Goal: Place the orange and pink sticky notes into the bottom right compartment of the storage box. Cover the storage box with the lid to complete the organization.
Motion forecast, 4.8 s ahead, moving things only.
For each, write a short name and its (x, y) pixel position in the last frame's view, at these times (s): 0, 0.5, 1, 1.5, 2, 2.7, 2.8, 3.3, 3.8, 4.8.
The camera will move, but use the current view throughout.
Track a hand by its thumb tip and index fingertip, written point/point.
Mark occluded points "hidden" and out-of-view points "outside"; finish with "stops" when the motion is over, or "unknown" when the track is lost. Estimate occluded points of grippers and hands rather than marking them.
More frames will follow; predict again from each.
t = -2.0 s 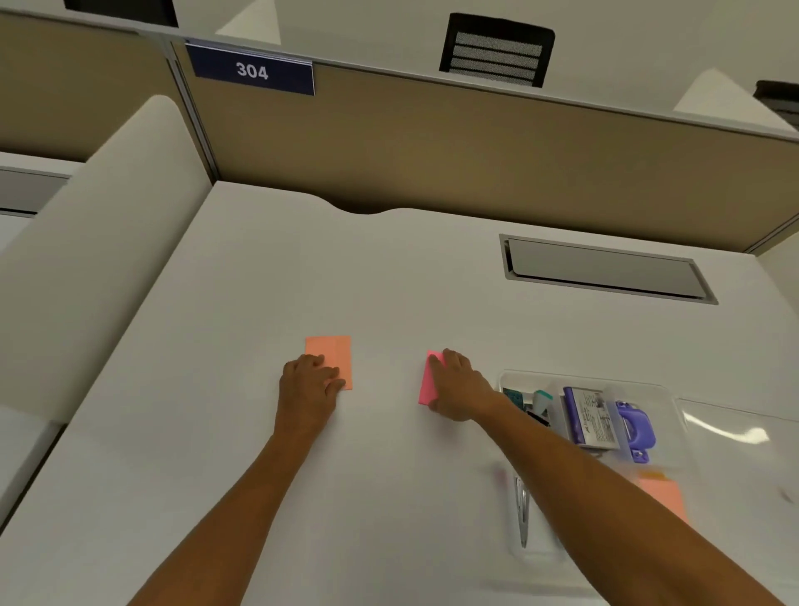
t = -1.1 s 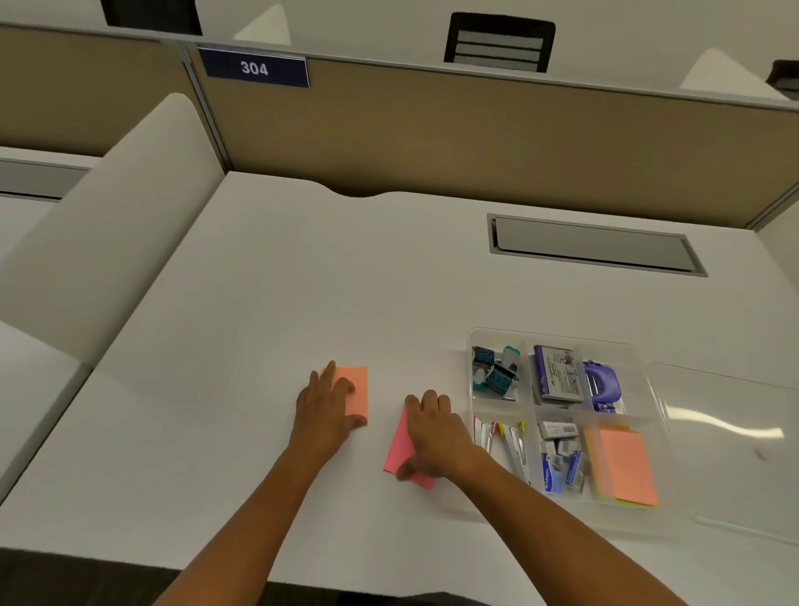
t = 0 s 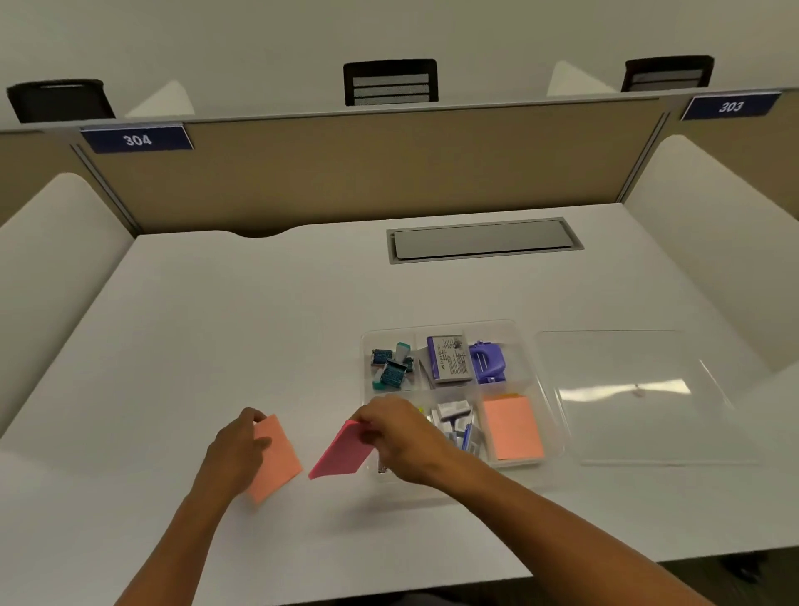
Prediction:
orange sticky note pad: (271, 460) (333, 421) (417, 413) (471, 410) (513, 414) (516, 429) (519, 431) (512, 428) stops
pink sticky note pad: (343, 451) (458, 386) (520, 423) (522, 436) (522, 436) hidden hidden hidden hidden hidden
clear plastic lid: (639, 395) (639, 395) (639, 395) (639, 395) (639, 395) (639, 395) (639, 395) (639, 395) (639, 395) (617, 401)
left hand: (262, 439)/(260, 422) (312, 401)/(326, 379) (402, 384)/(417, 365) (455, 379)/(476, 362) (495, 384)/(518, 374) (502, 411)/(517, 389) (509, 414)/(524, 386) (526, 413)/(521, 379) (601, 422)/(586, 368) (625, 441)/(590, 408)
right hand: (368, 428)/(354, 424) (485, 364)/(459, 347) (538, 402)/(508, 380) (550, 419)/(515, 379) (576, 414)/(555, 385) (569, 422)/(557, 396) (559, 421)/(548, 394) (545, 417)/(543, 380) (642, 426)/(662, 391) (686, 459)/(768, 434)

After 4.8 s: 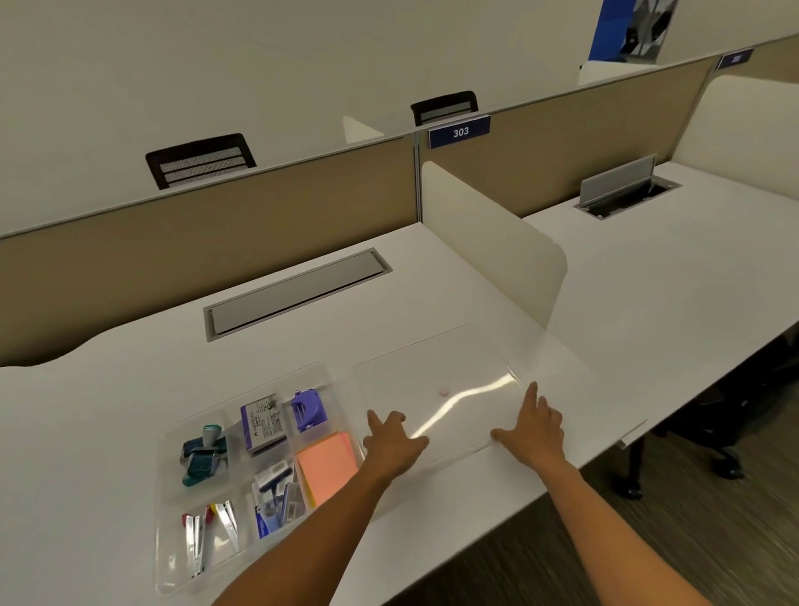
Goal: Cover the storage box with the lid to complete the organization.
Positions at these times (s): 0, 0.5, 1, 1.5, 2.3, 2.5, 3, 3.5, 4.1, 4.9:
clear plastic lid: (447, 396) (465, 379) (414, 309) (266, 375) (269, 443) (268, 447) (269, 456) stops
left hand: (428, 438)/(403, 417) (396, 408)/(398, 384) (353, 397)/(331, 351) (107, 384)/(119, 382) (180, 488)/(161, 477) (176, 495)/(163, 482) (174, 505)/(163, 488) (171, 506)/(165, 489) (214, 511)/(194, 463) (209, 477)/(198, 451)
right hand: (488, 431)/(537, 384) (536, 383)/(554, 370) (517, 307)/(529, 281) (370, 353)/(379, 322) (343, 428)/(357, 403) (342, 432)/(357, 408) (344, 422)/(350, 427) (335, 422)/(350, 420) (317, 421)/(329, 393) (294, 453)/(317, 392)

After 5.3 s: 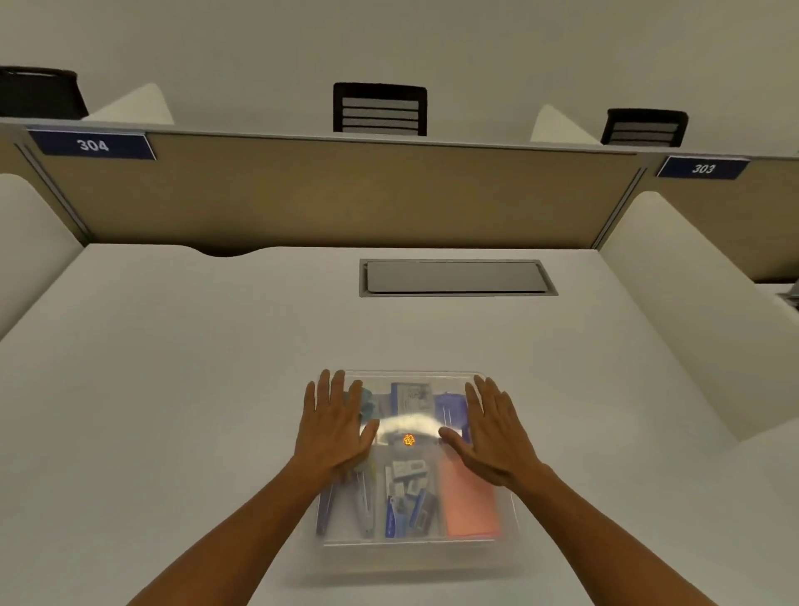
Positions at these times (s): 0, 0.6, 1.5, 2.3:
left hand: (375, 421)/(352, 395) (382, 415)/(363, 381) (399, 410)/(393, 374) (382, 465)/(359, 417)
right hand: (445, 428)/(468, 382) (429, 427)/(454, 377) (402, 427)/(417, 380) (434, 459)/(454, 405)

